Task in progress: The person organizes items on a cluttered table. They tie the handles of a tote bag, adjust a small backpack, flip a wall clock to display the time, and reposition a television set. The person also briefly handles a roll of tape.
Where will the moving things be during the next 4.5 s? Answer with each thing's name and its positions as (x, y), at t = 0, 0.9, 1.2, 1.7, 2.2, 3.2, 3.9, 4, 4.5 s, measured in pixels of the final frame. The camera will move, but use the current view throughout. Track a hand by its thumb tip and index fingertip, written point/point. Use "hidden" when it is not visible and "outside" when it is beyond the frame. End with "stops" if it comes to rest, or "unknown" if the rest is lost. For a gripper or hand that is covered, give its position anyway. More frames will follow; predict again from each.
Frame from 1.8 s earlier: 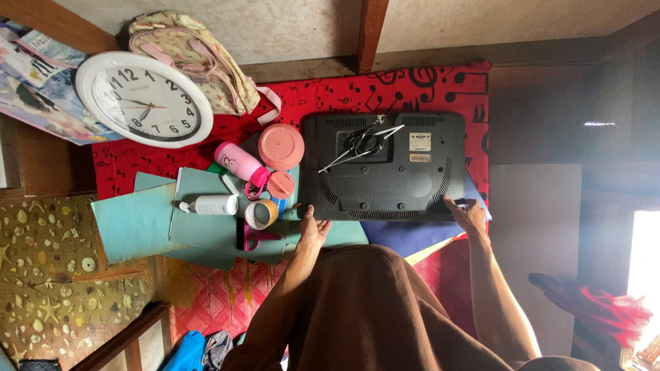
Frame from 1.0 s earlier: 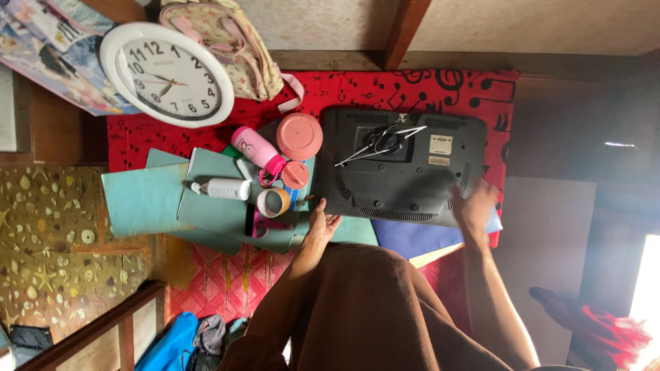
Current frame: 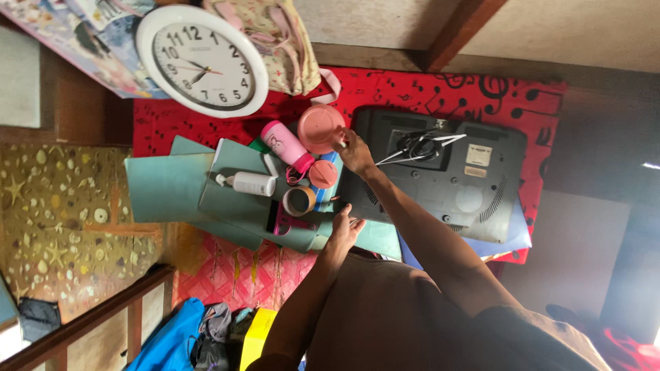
black flat-screen television: (433, 173) (428, 173) (428, 172) (429, 172) (430, 174) (447, 172) (464, 153) (468, 149) (477, 132)
left hand: (349, 201)/(353, 208) (346, 200)/(352, 205) (342, 199)/(349, 204) (340, 200)/(343, 206) (339, 202)/(342, 208) (343, 189)/(348, 195) (347, 148)/(353, 159) (348, 141)/(356, 152) (366, 147)/(353, 143)
right hand: (330, 139)/(340, 122) (494, 226)/(515, 227) (504, 223)/(514, 231) (510, 218)/(507, 226) (508, 223)/(515, 230) (546, 219)/(565, 218) (563, 207)/(582, 177) (560, 206)/(587, 170) (574, 175)/(605, 146)

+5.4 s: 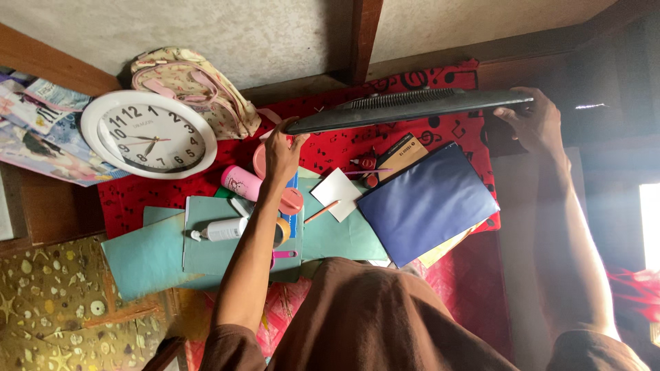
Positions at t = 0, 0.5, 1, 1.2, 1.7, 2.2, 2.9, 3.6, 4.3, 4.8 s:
black flat-screen television: (406, 110) (406, 100) (403, 89) (405, 86) (405, 79) (400, 77) stops
left hand: (307, 133)/(297, 119) (305, 116)/(297, 112) (306, 103)/(298, 102) (306, 95)/(296, 94) (309, 87)/(301, 85) (302, 83)/(293, 77) (300, 79)/(291, 73) (299, 84)/(289, 77) (300, 88)/(290, 82) (300, 88)/(288, 84)
right hand: (494, 112)/(516, 91) (494, 95)/(513, 97) (483, 87)/(493, 73) (487, 78)/(497, 61) (491, 68)/(497, 54) (485, 65)/(491, 57) (483, 66)/(486, 54) (487, 59)/(493, 44) (484, 59)/(487, 46) (484, 63)/(489, 46)

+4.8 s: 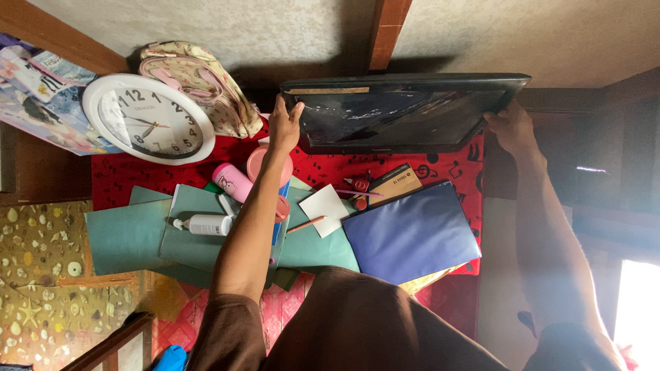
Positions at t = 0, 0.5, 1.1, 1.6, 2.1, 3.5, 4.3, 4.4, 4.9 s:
black flat-screen television: (399, 112) (398, 112) (398, 113) (413, 114) stops
left hand: (301, 102)/(291, 95) (300, 101)/(290, 101) (302, 103)/(291, 101) (305, 124)/(282, 107) (318, 145)/(299, 121) (316, 247)/(317, 238) (309, 255)/(306, 245) (299, 254)/(299, 245) (230, 247)/(229, 237)
right hand: (488, 114)/(497, 99) (486, 116)/(495, 99) (484, 115)/(496, 106) (471, 129)/(503, 108) (431, 151)/(458, 127) (339, 246)/(342, 226) (340, 248)/(341, 230) (336, 247)/(337, 229) (267, 245)/(267, 231)

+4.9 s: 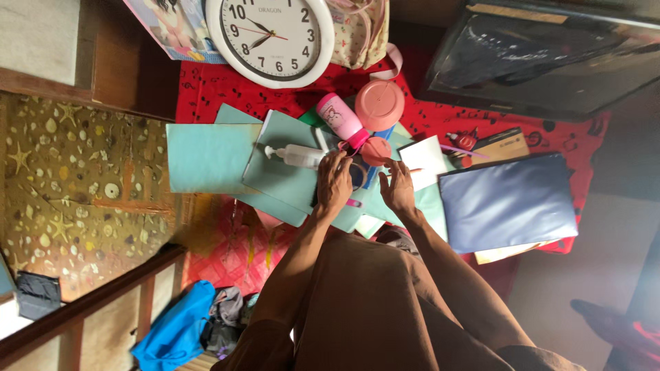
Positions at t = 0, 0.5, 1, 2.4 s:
magenta brush with black bristles: (351, 203) (351, 203) (342, 196) (379, 196)
left hand: (347, 171)/(349, 159) (329, 180)/(330, 171) (331, 182)/(333, 164) (337, 178)/(338, 170)
right hand: (381, 175)/(385, 160) (348, 193)/(350, 189) (349, 203)/(349, 192) (397, 193)/(397, 188)

